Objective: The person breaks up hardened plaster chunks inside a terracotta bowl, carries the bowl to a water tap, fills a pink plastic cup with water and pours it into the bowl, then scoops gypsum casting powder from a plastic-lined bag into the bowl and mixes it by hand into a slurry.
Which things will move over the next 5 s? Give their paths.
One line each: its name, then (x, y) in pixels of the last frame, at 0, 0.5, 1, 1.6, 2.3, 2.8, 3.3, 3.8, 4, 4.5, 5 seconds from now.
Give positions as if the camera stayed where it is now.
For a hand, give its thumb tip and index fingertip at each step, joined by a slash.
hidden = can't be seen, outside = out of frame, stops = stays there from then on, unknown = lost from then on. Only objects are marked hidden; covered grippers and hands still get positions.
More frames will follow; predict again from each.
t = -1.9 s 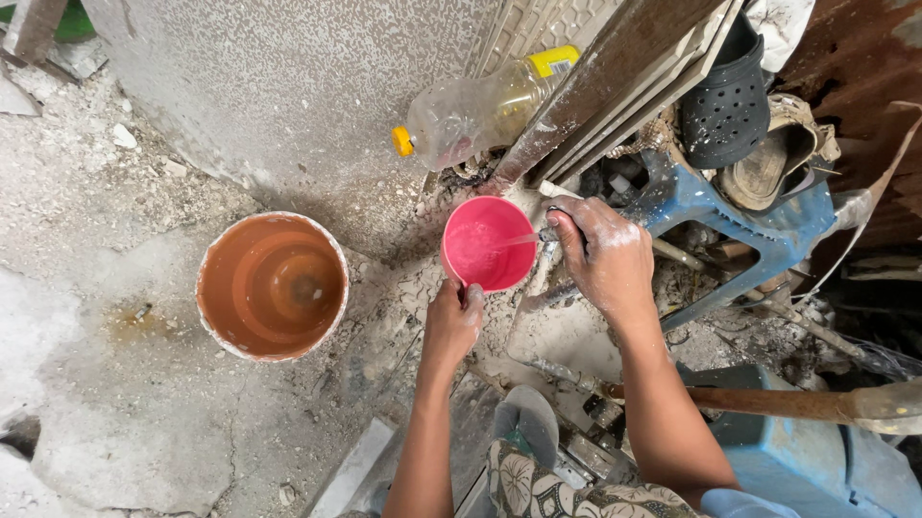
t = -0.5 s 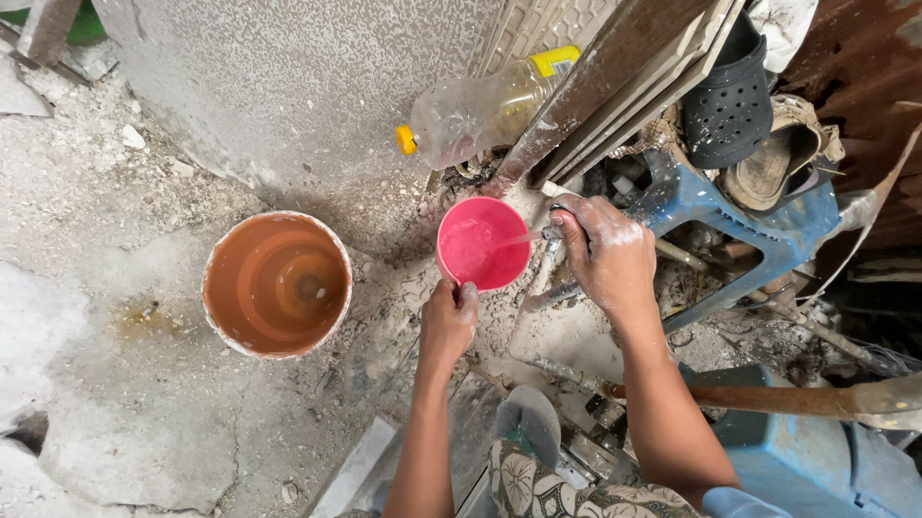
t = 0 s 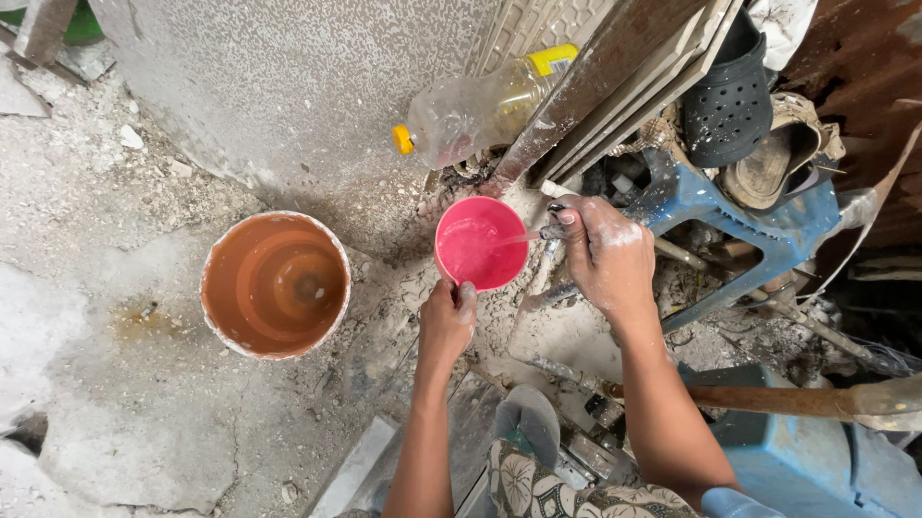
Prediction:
pink plastic cup: (481, 245) (483, 244) (484, 245) (484, 244) (486, 244) (489, 246) (489, 246) (466, 240) (395, 241) (197, 331) (226, 311)
metal tap handle: (558, 210) (563, 214) (563, 217) (565, 219) (562, 234) (564, 236) (557, 232) hidden hidden hidden hidden
left hand: (468, 284)/(466, 294) (468, 283)/(466, 294) (469, 285)/(467, 291) (469, 286)/(468, 293) (471, 285)/(467, 293) (474, 287)/(474, 299) (475, 285)/(474, 298) (453, 286)/(448, 300) (399, 300)/(392, 310) (258, 359)/(245, 372) (285, 340)/(268, 340)
right hand: (564, 208)/(563, 203) (585, 218)/(569, 204) (590, 223)/(568, 206) (591, 226)/(569, 208) (593, 235)/(566, 222) (592, 238)/(564, 224) (599, 242)/(577, 247) (611, 264)/(596, 279) (492, 328)/(492, 341) (369, 319)/(362, 325) (419, 290)/(408, 299)

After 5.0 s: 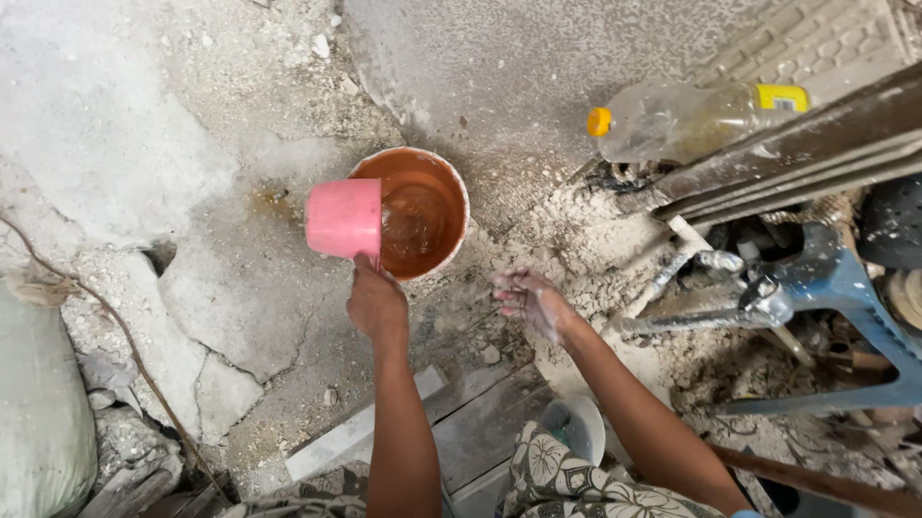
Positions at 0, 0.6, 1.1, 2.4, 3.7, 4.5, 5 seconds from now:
pink plastic cup: (344, 219) outside outside outside hidden hidden hidden
terracotta bowl: (408, 214) (408, 214) (408, 214) (380, 387) hidden hidden outside
left hand: (379, 264)/(366, 258) (544, 46)/(582, 3) outside (289, 401)/(290, 428) outside unknown
right hand: (510, 269)/(496, 272) (594, 267)/(586, 254) (567, 285)/(557, 274) (437, 269)/(490, 254) outside outside outside

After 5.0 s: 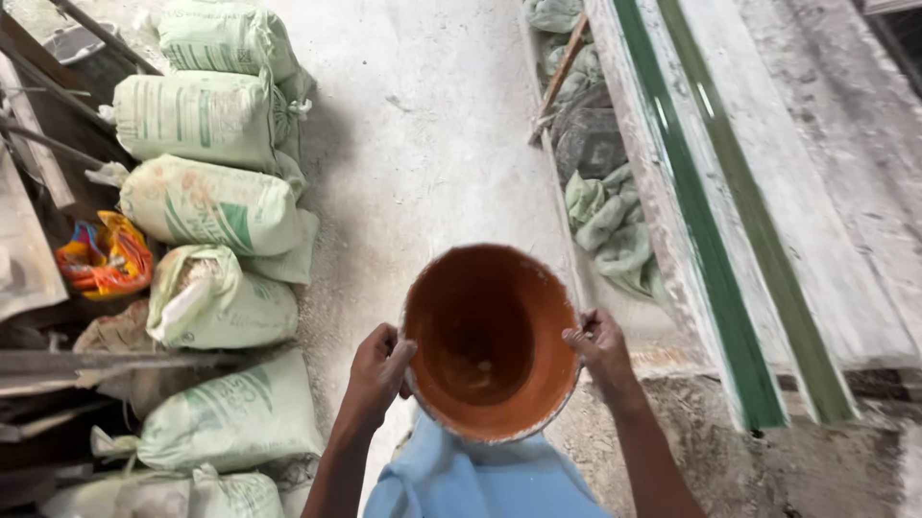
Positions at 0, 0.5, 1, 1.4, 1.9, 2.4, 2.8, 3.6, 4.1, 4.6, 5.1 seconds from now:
terracotta bowl: (490, 342) (463, 136) (411, 5) outside outside outside outside outside stops
left hand: (411, 340)/(407, 351) (396, 124)/(393, 136) outside/(352, 7) outside outside outside outside outside outside outside outside
right hand: (565, 329)/(578, 324) (527, 137)/(537, 132) (468, 11)/(477, 4) outside outside outside outside outside outside outside unknown

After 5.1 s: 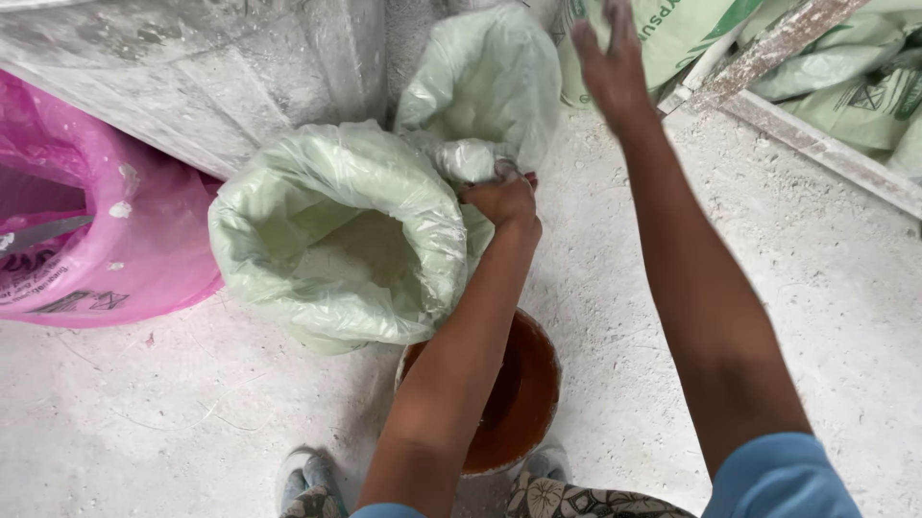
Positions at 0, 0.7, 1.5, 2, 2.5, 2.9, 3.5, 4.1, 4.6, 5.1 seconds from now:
terracotta bowl: (497, 391) (476, 382) (543, 279) (536, 285) stops
larger pale green gypsum powder bag: (340, 237) (340, 237) (340, 237) (366, 235) (395, 206) (382, 232) (386, 263) (396, 263) (416, 264) (410, 269)
left hand: (510, 140)/(466, 151) (410, 393)/(401, 393) (494, 288)/(492, 311) (310, 221)/(242, 183) (305, 230)/(279, 203) (295, 249)/(305, 224) (302, 285)/(288, 297) (330, 287)/(358, 286) (356, 230)/(343, 210) (353, 234)/(340, 198)

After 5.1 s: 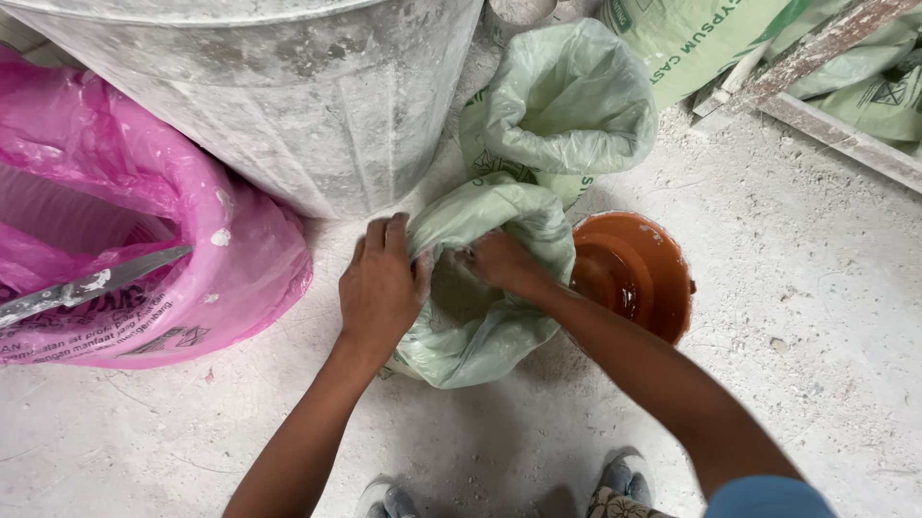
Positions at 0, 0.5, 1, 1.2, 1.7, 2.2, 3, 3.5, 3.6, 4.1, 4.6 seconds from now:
larger pale green gypsum powder bag: (475, 283) (477, 286) (477, 286) (494, 283) (480, 282) (486, 284) (464, 286) (477, 286) stops
left hand: (426, 251)/(410, 215) (483, 244)/(510, 226) (484, 48)/(445, 17) (480, 247)/(449, 187) (416, 263)/(400, 230) (441, 259)/(414, 212) (490, 260)/(473, 218) (432, 255)/(408, 202) (421, 248)/(403, 202) (410, 233)/(410, 194) (413, 251)/(416, 211)
right hand: (445, 259)/(454, 243) (507, 279)/(501, 251) (429, 268)/(428, 231) (429, 252)/(433, 220) (435, 325)/(432, 310) (434, 300)/(433, 280) (602, 308)/(591, 293) (511, 282)/(499, 260) (459, 277)/(456, 258) (453, 332)/(452, 321) (438, 287)/(442, 279)

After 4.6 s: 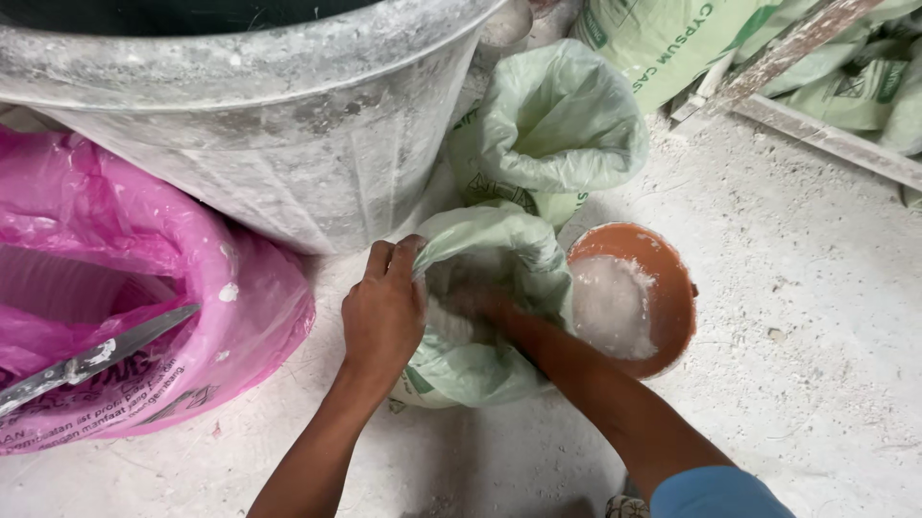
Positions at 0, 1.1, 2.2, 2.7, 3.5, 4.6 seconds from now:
larger pale green gypsum powder bag: (480, 304) (471, 303) (464, 302) (480, 303) (485, 300) (441, 306)
left hand: (418, 281)/(418, 240) (484, 260)/(463, 227) (467, 268)/(444, 228) (415, 307)/(406, 247) (435, 297)/(415, 240) (511, 282)/(500, 247)
right hand: (440, 310)/(442, 301) (465, 310)/(467, 299) (603, 256)/(600, 254) (424, 272)/(433, 251) (453, 299)/(438, 292) (601, 265)/(588, 256)

